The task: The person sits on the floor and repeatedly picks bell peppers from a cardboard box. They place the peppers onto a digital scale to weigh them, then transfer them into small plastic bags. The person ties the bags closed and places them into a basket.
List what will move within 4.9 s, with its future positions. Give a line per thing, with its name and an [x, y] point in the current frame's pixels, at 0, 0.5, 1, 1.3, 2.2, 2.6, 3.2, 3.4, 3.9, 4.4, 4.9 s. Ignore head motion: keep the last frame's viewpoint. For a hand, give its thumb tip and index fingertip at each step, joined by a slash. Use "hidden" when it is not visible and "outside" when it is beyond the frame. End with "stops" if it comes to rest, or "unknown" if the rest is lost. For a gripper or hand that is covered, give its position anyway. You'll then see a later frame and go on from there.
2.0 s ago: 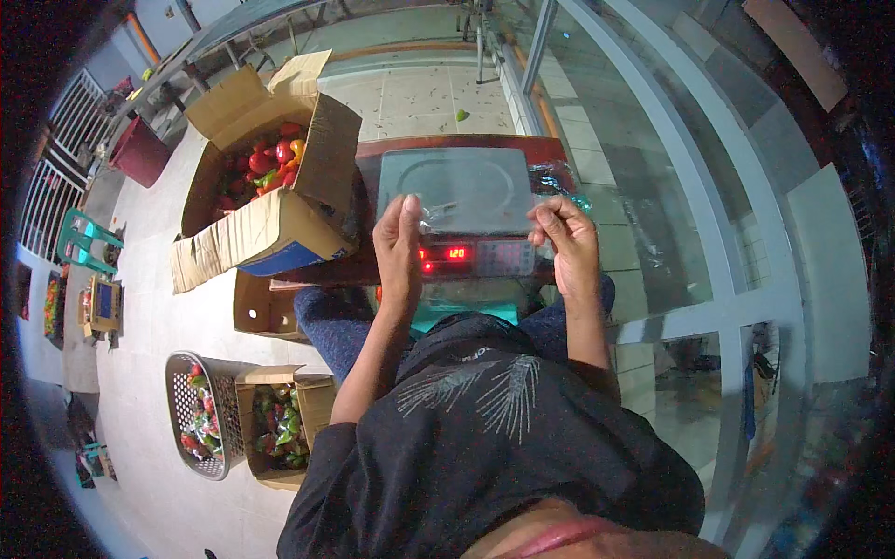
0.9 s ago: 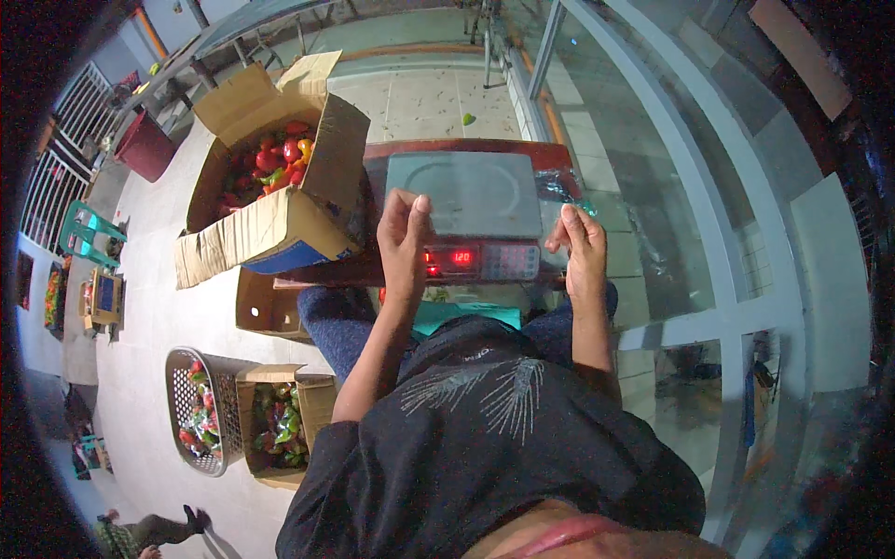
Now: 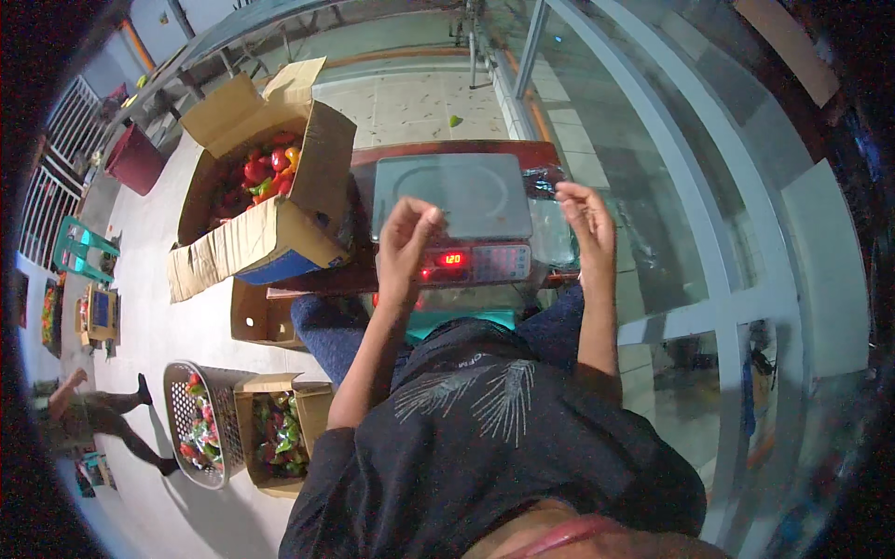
clear plastic bag: [482, 238] [464, 239] [467, 250] [467, 249] [469, 250] [467, 254] [466, 256] [465, 258] [468, 257] [468, 256] [474, 253]
left hand: [437, 212]/[436, 218] [452, 203]/[451, 195] [455, 213]/[460, 207] [456, 211]/[454, 216] [452, 215]/[456, 212] [462, 221]/[456, 221] [459, 221]/[455, 220] [456, 226]/[451, 220] [456, 229]/[450, 223] [459, 228]/[452, 223] [451, 226]/[447, 224]
right hand: [566, 203]/[561, 190] [486, 212]/[483, 214] [476, 209]/[486, 219] [470, 220]/[473, 200] [477, 211]/[481, 204] [472, 218]/[478, 214] [476, 220]/[477, 215] [475, 226]/[474, 217] [482, 224]/[482, 216] [481, 223]/[477, 213] [496, 210]/[495, 207]

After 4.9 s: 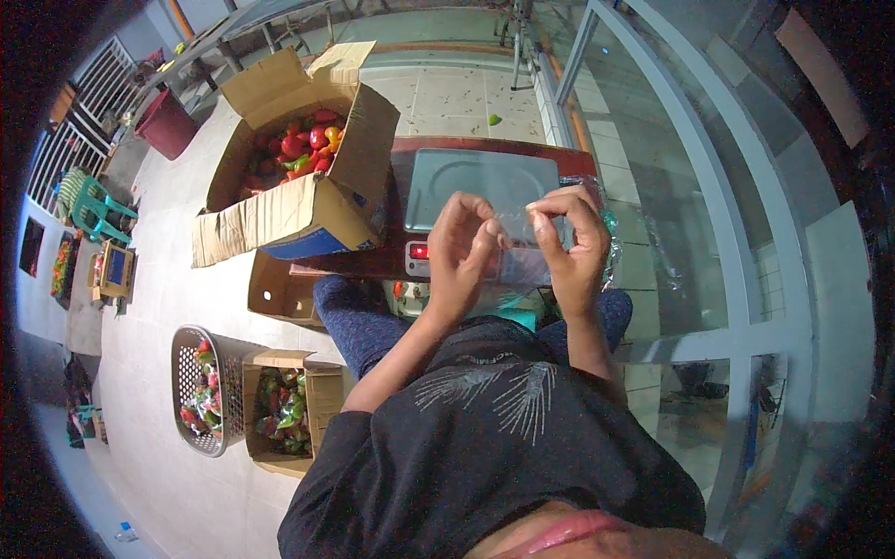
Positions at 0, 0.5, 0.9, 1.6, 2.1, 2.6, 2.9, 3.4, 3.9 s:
clear plastic bag: [515, 254] [504, 250] [499, 245] [487, 236] [491, 246] [495, 252] [533, 259] [526, 263] [491, 250]
left hand: [494, 224]/[491, 222] [476, 206]/[483, 206] [473, 202]/[469, 200] [450, 189]/[464, 206] [450, 186]/[463, 205] [466, 187]/[473, 210] [497, 259]/[515, 247] [483, 224]/[489, 241] [459, 226]/[456, 247]
right hand: [541, 214]/[540, 210] [539, 210]/[533, 213] [530, 202]/[522, 202] [522, 226]/[520, 235] [514, 227]/[517, 238] [526, 255]/[530, 268] [614, 225]/[597, 259] [603, 249]/[573, 289] [525, 268]/[510, 246]

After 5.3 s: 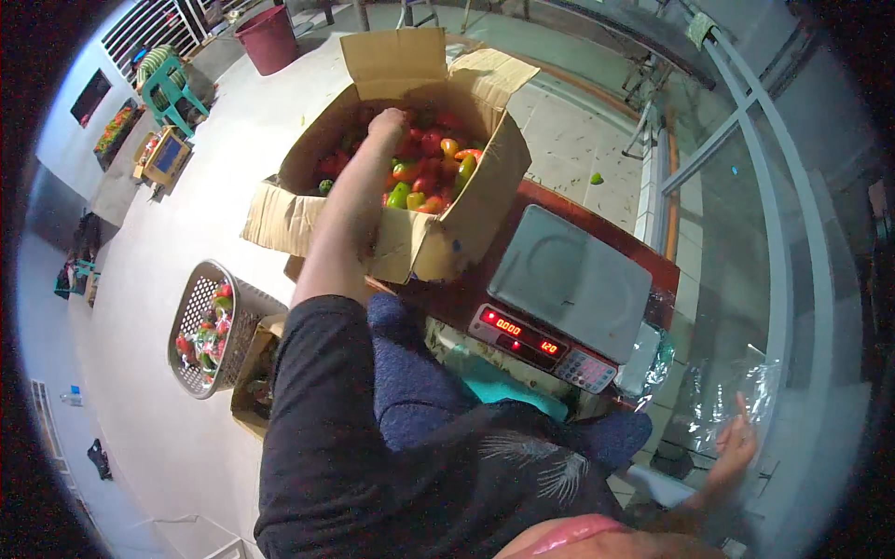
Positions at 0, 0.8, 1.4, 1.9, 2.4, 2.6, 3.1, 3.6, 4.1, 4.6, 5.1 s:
clear plastic bag: [741, 395] [823, 446] [770, 425] [729, 435] [722, 428] [697, 419] [687, 409] [679, 399] [673, 397] [677, 407] [668, 416]
large bright red pepper: hidden hidden [528, 97] [592, 299] [592, 299] [588, 288] stops
slender orange pepper: hidden [476, 145] [468, 64] [596, 284] [593, 271] [594, 256] [568, 239] [569, 256] stops
left hand: [407, 135]/[399, 133] [476, 175]/[477, 174] [505, 119]/[511, 109] [581, 298]/[581, 281] [587, 286]/[592, 266] [593, 273]/[591, 262] [570, 254]/[557, 239] [618, 259]/[619, 251] [420, 183]/[415, 176] [423, 162]/[414, 158] [601, 257]/[613, 240]
right hand: [742, 418]/[743, 398] [817, 461]/[821, 450] [758, 445]/[762, 430] [718, 453]/[720, 440] [707, 441]/[708, 429] [686, 433]/[685, 422] [674, 426]/[674, 416] [676, 416]/[672, 407] [671, 416]/[667, 409] [662, 424]/[660, 415] [663, 430]/[661, 420]

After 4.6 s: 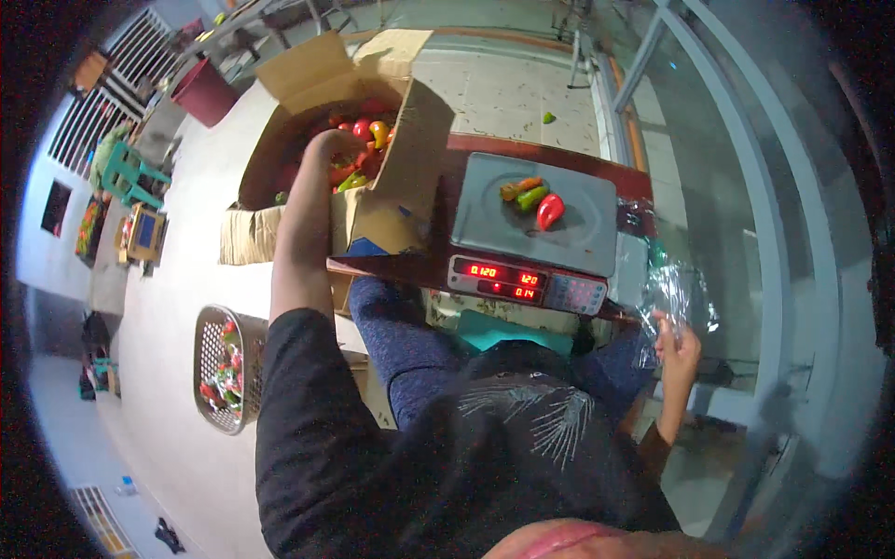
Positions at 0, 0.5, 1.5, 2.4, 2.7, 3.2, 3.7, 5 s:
clear plastic bag: [677, 307] [669, 318] [676, 326] [675, 323] [676, 320] stops
left hand: [373, 145]/[366, 145] [558, 181]/[566, 162] [574, 193]/[577, 185] [574, 189]/[580, 179] [583, 218]/[593, 210] [557, 161]/[561, 157] [540, 175]/[549, 171] [507, 198]/[503, 192]

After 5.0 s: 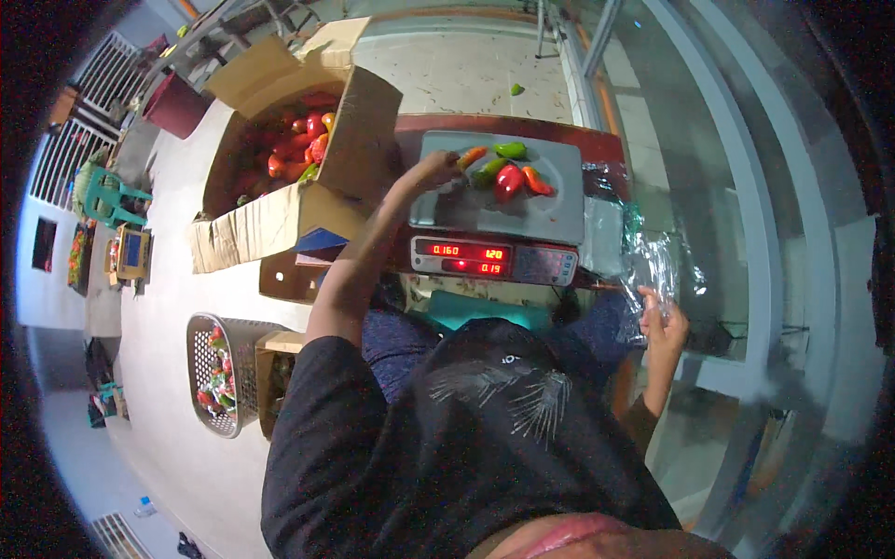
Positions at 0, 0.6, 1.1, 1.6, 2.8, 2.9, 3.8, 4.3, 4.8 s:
clear plastic bag: [653, 279] [637, 261] [629, 266] [621, 260] [635, 283] [634, 282] [487, 293] [464, 283] [441, 270]
slender orange pepper: [468, 158] [291, 63] hidden hidden hidden hidden hidden hidden hidden
small dark red pepper: hidden hidden hidden [347, 64] [462, 164] stops
left hand: [463, 174]/[459, 168] [283, 77]/[289, 77] [338, 123]/[330, 125] [352, 78]/[356, 71] [441, 187]/[434, 180] [439, 187]/[433, 180] [493, 271]/[491, 235] [440, 293]/[443, 275] [416, 277]/[410, 264]
right hand: [648, 298]/[645, 289] [638, 282]/[631, 277] [629, 286]/[622, 279] [622, 281]/[617, 274] [631, 297]/[624, 288] [630, 295]/[624, 287] [505, 310]/[497, 295] [494, 209]/[486, 191] [496, 171]/[488, 153]

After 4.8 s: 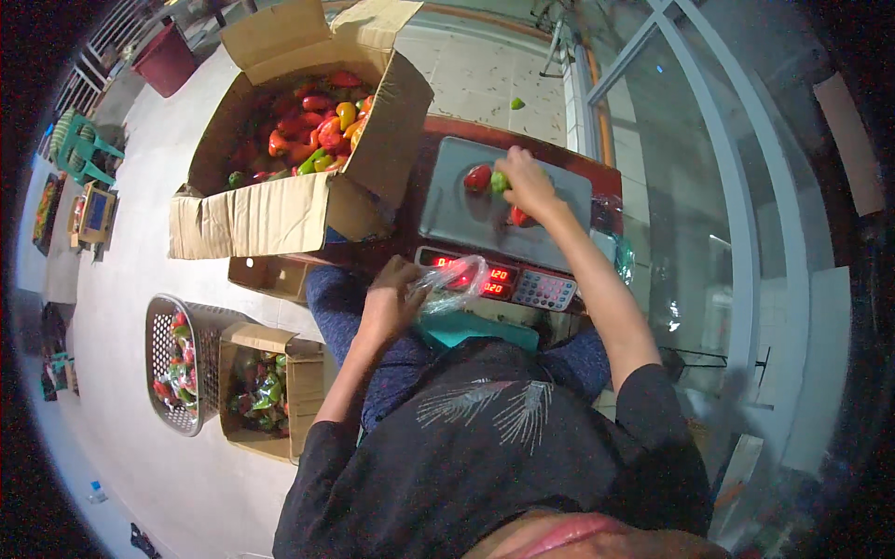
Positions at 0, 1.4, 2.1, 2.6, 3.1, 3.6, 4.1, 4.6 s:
clear plastic bag: [452, 285] [457, 260] [474, 259] [502, 235] [522, 230] [509, 225] [527, 224] [474, 250]
long green pepper: [499, 182] [533, 160] [484, 261] [487, 240] [513, 223] [506, 224] [521, 224] [470, 256]
short green pepper: hidden [531, 150] [493, 259] [511, 250] [534, 242] [527, 246] [540, 257] hidden
left hand: [424, 289]/[420, 275] [427, 251]/[422, 234] [477, 267]/[472, 253] [488, 277]/[487, 261] [501, 259]/[493, 243] [464, 208]/[462, 207] [511, 286]/[514, 256] [476, 277]/[470, 250]
right hand: [509, 189]/[504, 170] [533, 172]/[537, 154] [475, 276]/[478, 255] [499, 250]/[496, 229] [512, 251]/[527, 227] [503, 246]/[527, 216] [525, 227]/[528, 208] [496, 249]/[485, 244]

